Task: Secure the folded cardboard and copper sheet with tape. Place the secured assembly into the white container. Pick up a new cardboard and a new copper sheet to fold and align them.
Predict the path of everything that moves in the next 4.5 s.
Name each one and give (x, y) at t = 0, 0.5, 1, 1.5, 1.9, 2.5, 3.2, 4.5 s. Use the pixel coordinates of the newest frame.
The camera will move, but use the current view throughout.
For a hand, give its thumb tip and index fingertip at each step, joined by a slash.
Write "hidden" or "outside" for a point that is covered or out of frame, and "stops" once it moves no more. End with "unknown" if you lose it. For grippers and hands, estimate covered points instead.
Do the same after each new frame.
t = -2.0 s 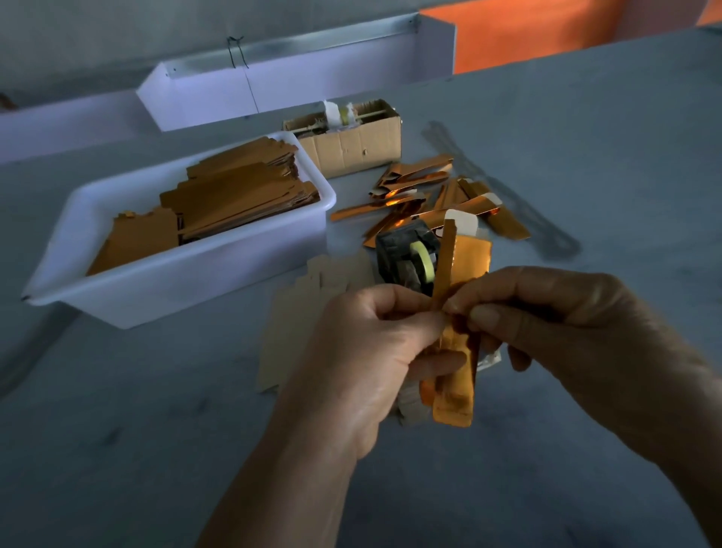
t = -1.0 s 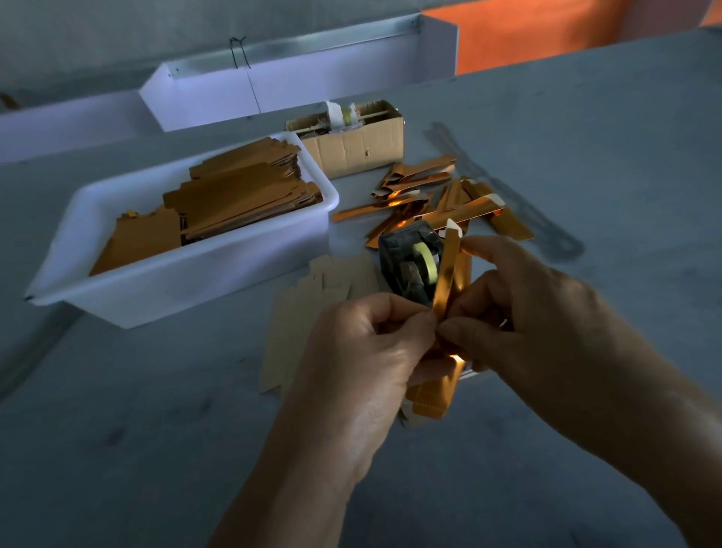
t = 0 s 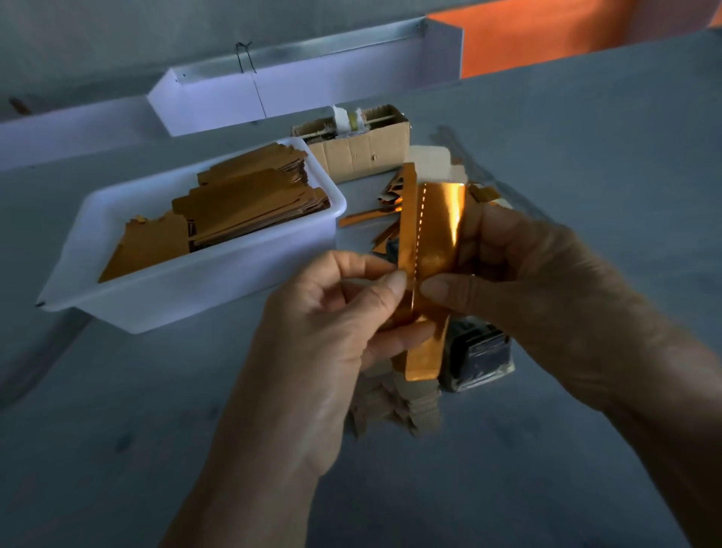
folded copper cardboard sleeve: (428, 271) (418, 240) (451, 213) stops
copper-faced cardboard blank: (308, 339) (308, 339) (308, 339) (281, 337) (314, 344) (339, 373) (333, 367) (319, 369)
flat beige cardboard blank: hidden hidden (347, 302) (347, 303) (359, 281) stops
left hand: (405, 293)/(408, 281) (397, 258)/(401, 279) (384, 368)/(375, 357) (301, 349)/(270, 315) (329, 396)/(340, 349) (331, 376)/(309, 341) (327, 357)/(304, 378) (362, 355)/(356, 348)
right hand: (414, 296)/(413, 261) (411, 236)/(408, 227) (444, 186)/(463, 160) (383, 266)/(376, 236) (361, 351)/(343, 347) (366, 362)/(354, 338) (377, 349)/(364, 351) (364, 368)/(365, 346)

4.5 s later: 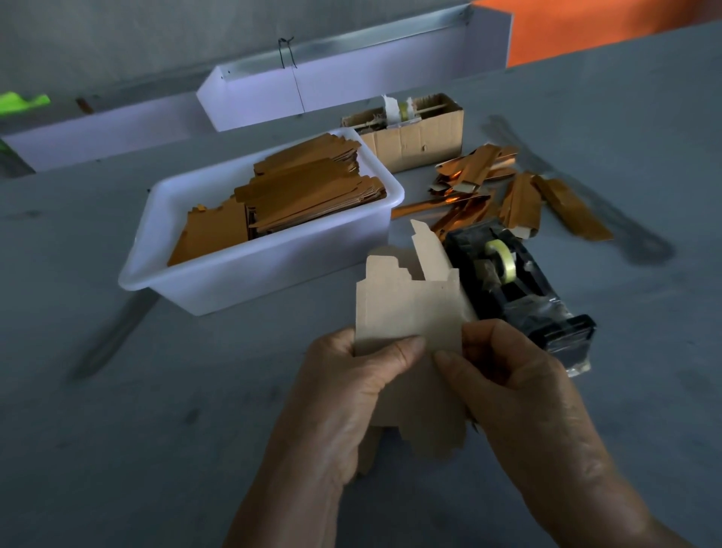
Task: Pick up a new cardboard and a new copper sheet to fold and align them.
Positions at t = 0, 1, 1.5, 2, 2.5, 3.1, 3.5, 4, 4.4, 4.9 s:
copper-faced cardboard blank: (411, 353) (415, 366) (416, 352) (417, 349) (414, 355) (436, 390) (455, 396) (461, 383) (428, 360) (420, 371)
left hand: (434, 344)/(423, 337) (441, 373)/(453, 358) (430, 345)/(427, 320) (448, 340)/(447, 331) (439, 351)/(451, 355) (463, 392)/(460, 358) (506, 437)/(475, 377) (519, 436)/(473, 363) (514, 411)/(487, 348) (450, 368)/(444, 341)
right hand: (436, 357)/(436, 335) (421, 376)/(413, 355) (431, 370)/(431, 372) (424, 363)/(445, 342) (420, 361)/(430, 345) (466, 326)/(428, 349) (456, 320)/(449, 330) (468, 319)/(445, 315) (438, 364)/(436, 297) (450, 355)/(431, 325)

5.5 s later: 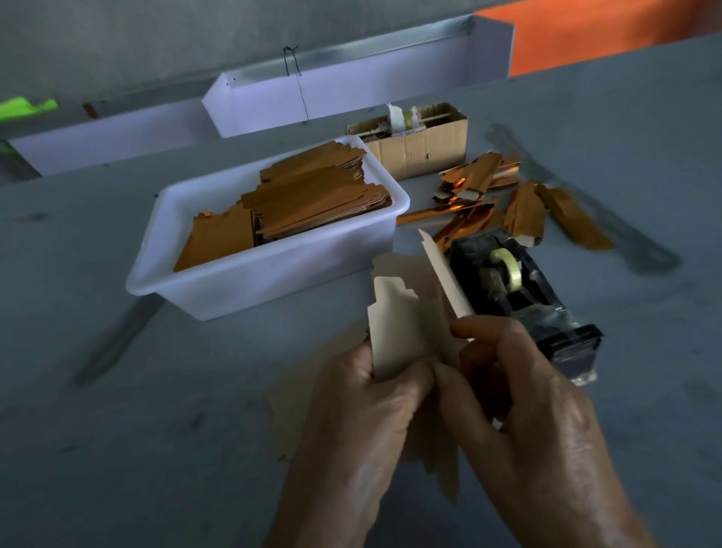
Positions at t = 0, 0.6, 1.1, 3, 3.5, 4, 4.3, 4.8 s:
copper-faced cardboard blank: (415, 373) (413, 358) (431, 377) (473, 342) (477, 350) (481, 359) (484, 378) (462, 394)
right hand: (424, 370)/(434, 337) (413, 398)/(446, 328) (450, 345)/(426, 371) (457, 346)/(442, 361) unknown

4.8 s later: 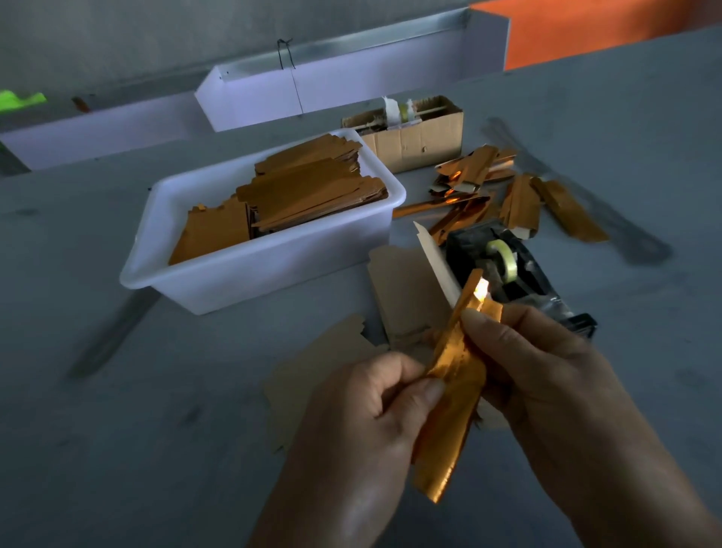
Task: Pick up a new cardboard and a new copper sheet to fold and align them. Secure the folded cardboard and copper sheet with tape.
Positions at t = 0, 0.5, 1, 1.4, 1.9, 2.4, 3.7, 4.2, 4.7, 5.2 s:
copper-faced cardboard blank: (458, 382) (439, 407) (461, 412) (466, 418) (485, 419) (528, 369) (563, 351) (558, 350) (564, 372) (554, 367)
left hand: (444, 368)/(458, 388) (444, 394)/(436, 385) (479, 382)/(458, 373) (487, 387)/(470, 372) (474, 399)/(502, 351) (515, 347)/(548, 323) (561, 324)/(586, 302) (554, 342)/(586, 308) (569, 359)/(523, 300) (556, 365)/(547, 324)
right hand: (475, 326)/(451, 332) (469, 332)/(462, 350) (481, 346)/(465, 353) (492, 332)/(471, 361) (586, 270)/(544, 260) (542, 313)/(540, 320) (564, 341)/(565, 359) outside/(621, 337) (577, 371)/(548, 251) (535, 363)/(544, 284)

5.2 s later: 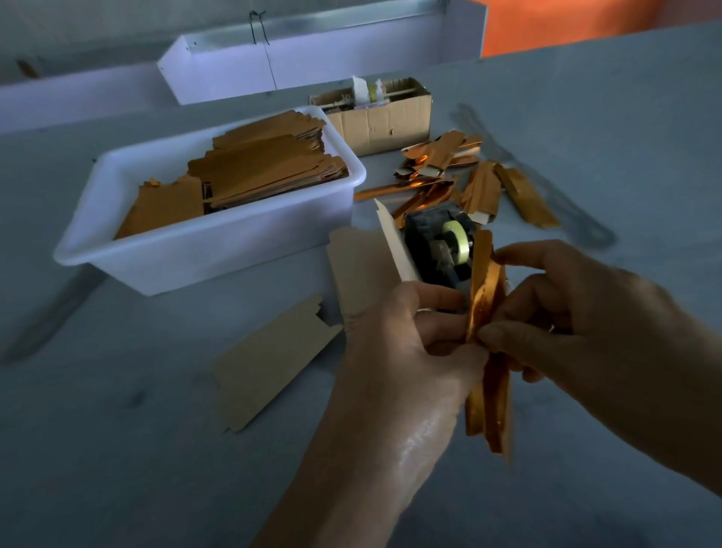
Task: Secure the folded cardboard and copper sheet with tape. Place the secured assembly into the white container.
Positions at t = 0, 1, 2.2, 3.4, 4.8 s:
copper-faced cardboard blank: (487, 341) (465, 333) (392, 287) (399, 336) (442, 178)
left hand: (491, 340)/(485, 301) (448, 323)/(460, 311) (370, 258)/(387, 227) (360, 292)/(384, 271) (299, 367)/(278, 327)
right hand: (468, 337)/(480, 260) (443, 339)/(456, 282) (426, 243)/(402, 213) (406, 324)/(389, 281) (388, 378)/(362, 351)

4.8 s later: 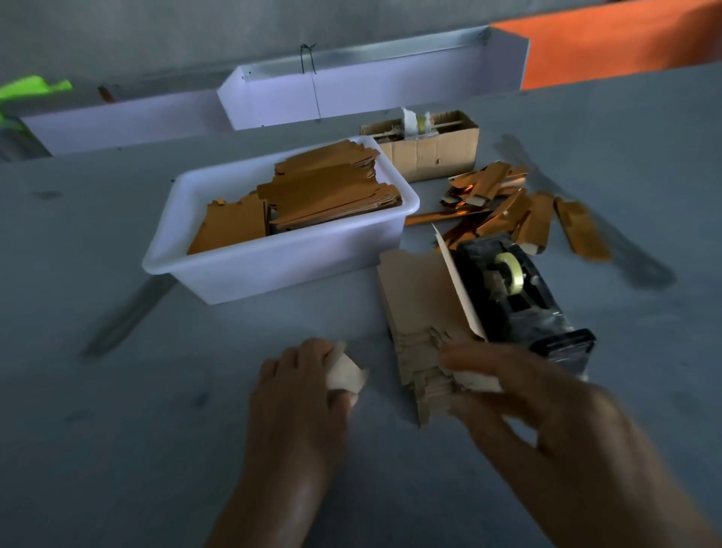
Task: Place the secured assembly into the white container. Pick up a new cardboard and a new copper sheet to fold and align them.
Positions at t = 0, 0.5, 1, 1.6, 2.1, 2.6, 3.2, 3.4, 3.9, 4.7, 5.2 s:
copper-faced cardboard blank: (333, 379) (389, 386) (403, 377) (422, 323) (426, 316) (430, 316) (421, 316) (426, 317) (417, 331) stops
left hand: (350, 383)/(332, 343) (435, 330)/(409, 313) (352, 401)/(373, 381) (403, 336)/(389, 339) (381, 314)/(391, 321) (385, 309)/(393, 309) (429, 323)/(430, 311) (448, 338)/(440, 317) (450, 330)/(430, 317) (434, 328)/(434, 325) (438, 328)/(432, 324)
right hand: (453, 403)/(428, 374) (374, 414)/(377, 373) (433, 390)/(407, 379) (464, 336)/(441, 323) (474, 345)/(441, 329) (480, 342)/(447, 327) (471, 341)/(439, 327) (470, 341)/(445, 330) (459, 361)/(449, 337) (436, 377)/(454, 326) (397, 381)/(421, 300)

